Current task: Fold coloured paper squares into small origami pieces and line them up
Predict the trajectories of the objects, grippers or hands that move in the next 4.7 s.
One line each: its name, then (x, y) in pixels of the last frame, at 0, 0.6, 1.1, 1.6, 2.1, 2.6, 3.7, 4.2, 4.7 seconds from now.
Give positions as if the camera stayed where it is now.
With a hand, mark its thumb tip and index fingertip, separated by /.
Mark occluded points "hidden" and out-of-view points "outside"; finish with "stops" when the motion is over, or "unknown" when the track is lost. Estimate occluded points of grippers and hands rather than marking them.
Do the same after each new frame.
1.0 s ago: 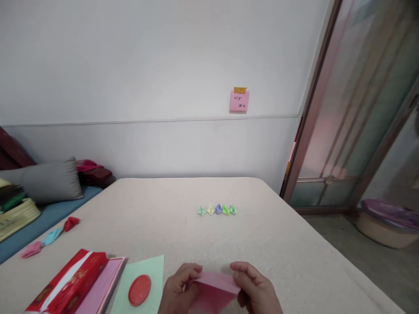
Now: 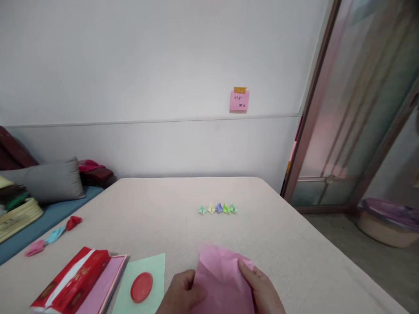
pink origami paper: (223, 283) (207, 277) (205, 278) (208, 269) (215, 267) (206, 269) (209, 273) (209, 273) (211, 268)
left hand: (208, 291)/(208, 286) (193, 261)/(200, 264) (191, 260)/(199, 263) (196, 264)/(203, 267) (207, 273)/(209, 271) (187, 260)/(173, 251) (198, 273)/(199, 267) (200, 274)/(201, 268) (203, 278)/(205, 270)
right hand: (238, 257)/(228, 261) (229, 270)/(225, 275) unknown

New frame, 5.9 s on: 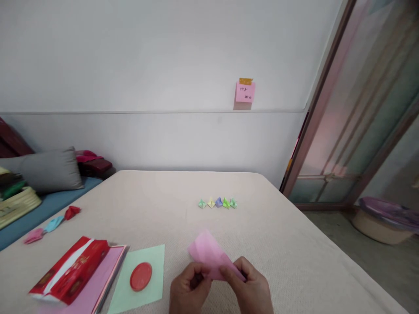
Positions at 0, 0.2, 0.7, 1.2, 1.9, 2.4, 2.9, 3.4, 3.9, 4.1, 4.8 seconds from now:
pink origami paper: (212, 256) (211, 256) (211, 257) (212, 257) (208, 257) (200, 256) (217, 268) (211, 260) (211, 260) (209, 261) (207, 260)
left hand: (211, 276)/(210, 273) (212, 281)/(209, 267) (209, 271)/(208, 270) (209, 272)/(209, 276) (204, 263)/(197, 258) (194, 255)/(194, 267) (205, 275)/(212, 272) (211, 274)/(210, 280) (207, 266)/(197, 262) (205, 264)/(194, 254) (202, 261)/(195, 252)
right hand: (225, 264)/(237, 281) (225, 265)/(238, 281) (224, 265)/(237, 278) (215, 273)/(219, 285) (213, 287)/(207, 282) (224, 264)/(230, 242) (224, 284)/(223, 281) (220, 269)/(223, 282) (220, 268)/(229, 281) (220, 265)/(227, 263) (224, 268)/(230, 263)

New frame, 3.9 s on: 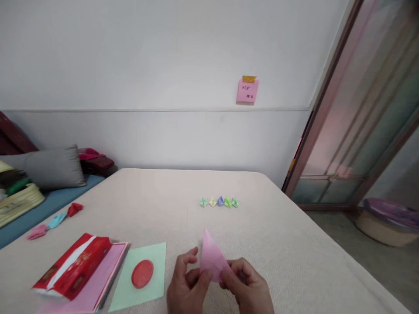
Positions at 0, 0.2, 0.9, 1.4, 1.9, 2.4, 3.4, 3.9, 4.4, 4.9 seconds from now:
pink origami paper: (212, 259) (210, 260) (209, 258) (216, 262) (216, 274) (221, 266) (218, 283) (221, 266) (217, 275) (220, 276)
left hand: (209, 265)/(199, 260) (207, 263)/(195, 253) (204, 259)/(196, 250) (215, 269)/(211, 267) (207, 263)/(205, 274) (230, 280)/(226, 290) (219, 303)/(219, 311) (222, 274)/(221, 271) (218, 272)/(224, 265) (221, 277)/(223, 265)
right hand: (221, 267)/(231, 280) (222, 264)/(228, 262) (225, 267)/(231, 262) (215, 267)/(213, 266) (214, 274)/(214, 280) (222, 268)/(223, 278) (226, 295)/(223, 280) (223, 273)/(221, 278) (221, 287)/(217, 271) (222, 284)/(219, 271)

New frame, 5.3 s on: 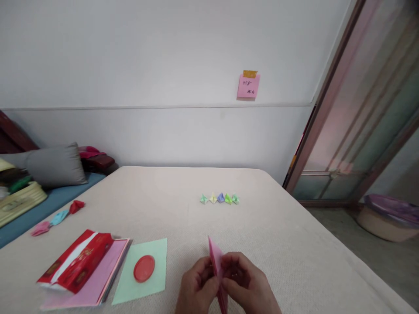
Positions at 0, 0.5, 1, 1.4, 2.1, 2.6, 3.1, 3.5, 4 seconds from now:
pink origami paper: (218, 270) (218, 273) (216, 272) (219, 278) (217, 276) (223, 288) (218, 266) (216, 274) (219, 273)
left hand: (224, 274)/(226, 259) (222, 273)/(227, 261) (222, 278)/(224, 266) (210, 272)/(215, 264) (217, 275)/(220, 281) (214, 281)/(221, 271) (214, 265)/(211, 268) (218, 273)/(214, 275) (211, 261)/(211, 270)
right hand: (224, 280)/(221, 265) (227, 278)/(222, 266) (215, 277)/(214, 265) (227, 275)/(222, 269) (224, 282)/(219, 279) (234, 279)/(224, 276) (227, 274)/(225, 264) (226, 272)/(223, 270) (228, 266)/(227, 268)

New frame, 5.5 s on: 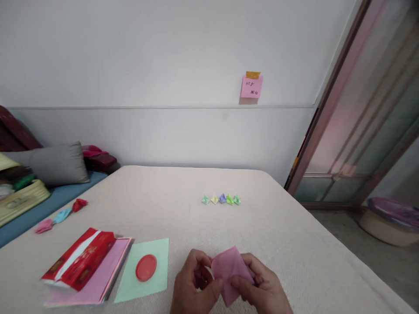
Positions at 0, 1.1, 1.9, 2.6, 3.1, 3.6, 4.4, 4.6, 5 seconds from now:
pink origami paper: (231, 272) (228, 275) (230, 276) (227, 275) (227, 276) (226, 275) (224, 267) (225, 268) (226, 270)
left hand: (220, 279)/(210, 271) (220, 280)/(226, 288) (222, 286)/(234, 303) (217, 283)/(223, 274) (216, 281)/(225, 290) (210, 279)/(220, 291) (215, 282)/(215, 284) (215, 281)/(215, 285) (220, 280)/(214, 282)
right hand: (230, 275)/(228, 269) (235, 279)/(230, 250) (237, 282)/(230, 284) (236, 280)/(228, 279) (236, 286)/(228, 278) (241, 292)/(229, 286) (234, 275)/(233, 260) (233, 275)/(231, 260) (230, 269)/(234, 281)

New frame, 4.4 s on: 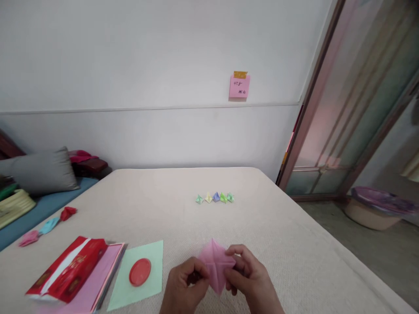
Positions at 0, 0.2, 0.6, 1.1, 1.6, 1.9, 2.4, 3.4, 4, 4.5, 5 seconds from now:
pink origami paper: (216, 264) (217, 265) (218, 267) (218, 267) (220, 270) (219, 274) (221, 271) (210, 262) (211, 279) (217, 272) (219, 285)
left hand: (207, 280)/(207, 282) (208, 279)/(207, 282) (212, 277)/(206, 280) (216, 274)/(201, 252) (213, 266)/(207, 270) (211, 263)/(207, 278) (217, 266)/(217, 276) (209, 259)/(211, 263) (208, 264)/(210, 257) (202, 257)/(214, 267) (208, 281)/(214, 286)
right hand: (225, 271)/(225, 257) (224, 271)/(222, 257) (221, 266)/(226, 277) (219, 268)/(222, 273) (216, 270)/(217, 274) (215, 273)/(214, 275) (217, 270)/(217, 275) (225, 266)/(226, 255) (225, 272)/(221, 250) (224, 275)/(229, 283) (233, 281)/(230, 287)

